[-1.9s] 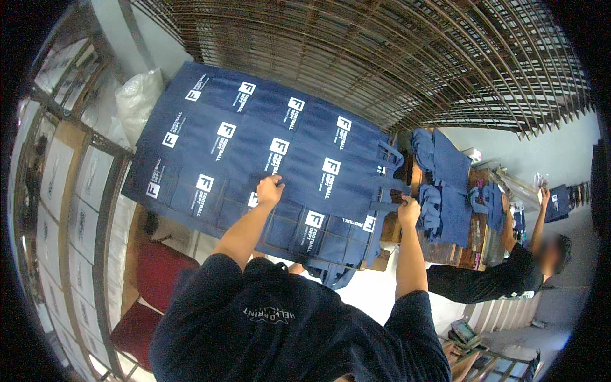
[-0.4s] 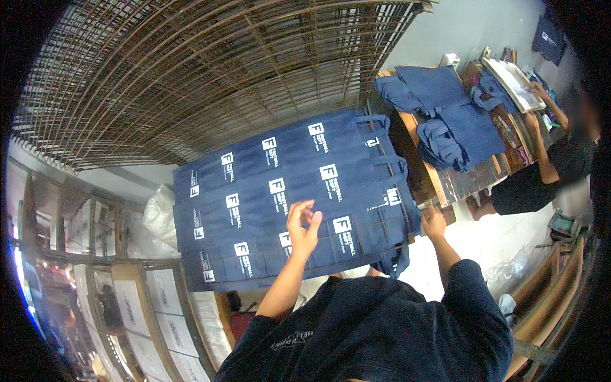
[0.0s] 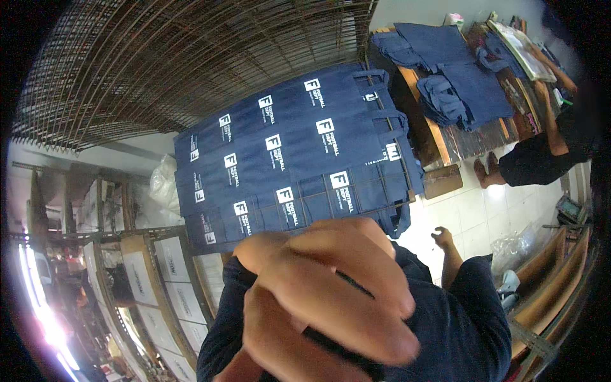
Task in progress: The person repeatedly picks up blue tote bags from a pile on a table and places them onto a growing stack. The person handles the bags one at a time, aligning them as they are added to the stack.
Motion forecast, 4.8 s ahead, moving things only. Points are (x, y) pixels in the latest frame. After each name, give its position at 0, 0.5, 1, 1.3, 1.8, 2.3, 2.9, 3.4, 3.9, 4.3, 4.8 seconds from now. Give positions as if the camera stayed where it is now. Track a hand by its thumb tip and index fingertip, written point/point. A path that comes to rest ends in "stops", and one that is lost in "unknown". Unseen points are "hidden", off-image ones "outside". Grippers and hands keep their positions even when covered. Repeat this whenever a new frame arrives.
navy tote bag with white logo: hidden hidden hidden hidden (502, 48) (502, 48) (457, 67) (442, 81) (408, 135) (328, 138) (194, 218)
left hand: outside/(329, 376) outside outside (412, 235)/(395, 233) (307, 267)/(300, 269) (305, 256)/(299, 259) (291, 310)/(287, 312) (331, 234)/(320, 231) (427, 136)/(411, 118) (292, 148)/(275, 130) (170, 225)/(160, 218)
right hand: (431, 235)/(435, 230) (434, 223)/(437, 218) (437, 208)/(440, 201) (437, 217)/(439, 210) (438, 207)/(440, 202) (476, 113)/(473, 113) (442, 88)/(443, 78) (442, 65)/(440, 59) (407, 111)/(402, 104) (438, 127)/(438, 118) (261, 209)/(259, 190)

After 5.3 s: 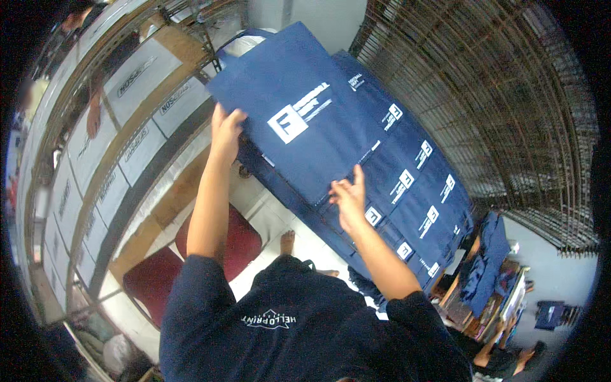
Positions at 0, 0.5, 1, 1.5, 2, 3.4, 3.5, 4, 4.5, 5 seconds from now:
navy tote bag with white logo: (296, 115) (274, 149) (276, 148) (276, 150) (276, 150) (275, 145) stops
navy tote bag with white logo: hidden hidden hidden hidden hidden (511, 283) (511, 283) (506, 284) (509, 284) (507, 332)
left hand: (242, 111)/(236, 95) (235, 160)/(228, 146) (236, 158)/(226, 144) (238, 157)/(228, 143) (237, 159)/(226, 145) (273, 249)/(271, 240) (278, 247)/(276, 238) (261, 264)/(256, 255) (387, 265)/(386, 255) (462, 250)/(451, 272)
right hand: (333, 183)/(356, 166) (300, 193)/(315, 180) (300, 192)/(313, 182) (299, 192)/(310, 185) (300, 192)/(311, 185) (446, 297)/(447, 300) (453, 296)/(454, 298) (470, 270)/(479, 264) (503, 277)/(508, 270) (494, 371)/(502, 364)

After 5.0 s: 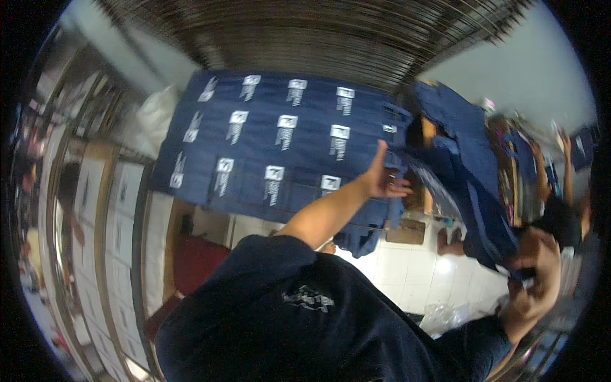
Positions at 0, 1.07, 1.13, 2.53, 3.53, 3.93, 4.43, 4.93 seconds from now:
navy tote bag with white logo: (463, 201) (221, 183) (221, 182) (230, 180) stops
left hand: (381, 143)/(402, 173) (201, 199)/(195, 195) (201, 199)/(194, 195) (197, 202)/(191, 198) (194, 200)/(186, 196) (188, 202)/(182, 203) (213, 244)/(214, 243) (218, 228)/(217, 226)
right hand: (509, 283)/(516, 263) (310, 183)/(302, 177) (308, 183)/(301, 178) (303, 182)/(297, 176) (304, 197)/(294, 180) (319, 231)/(319, 217) (342, 233)/(347, 221) (331, 223)/(335, 219)

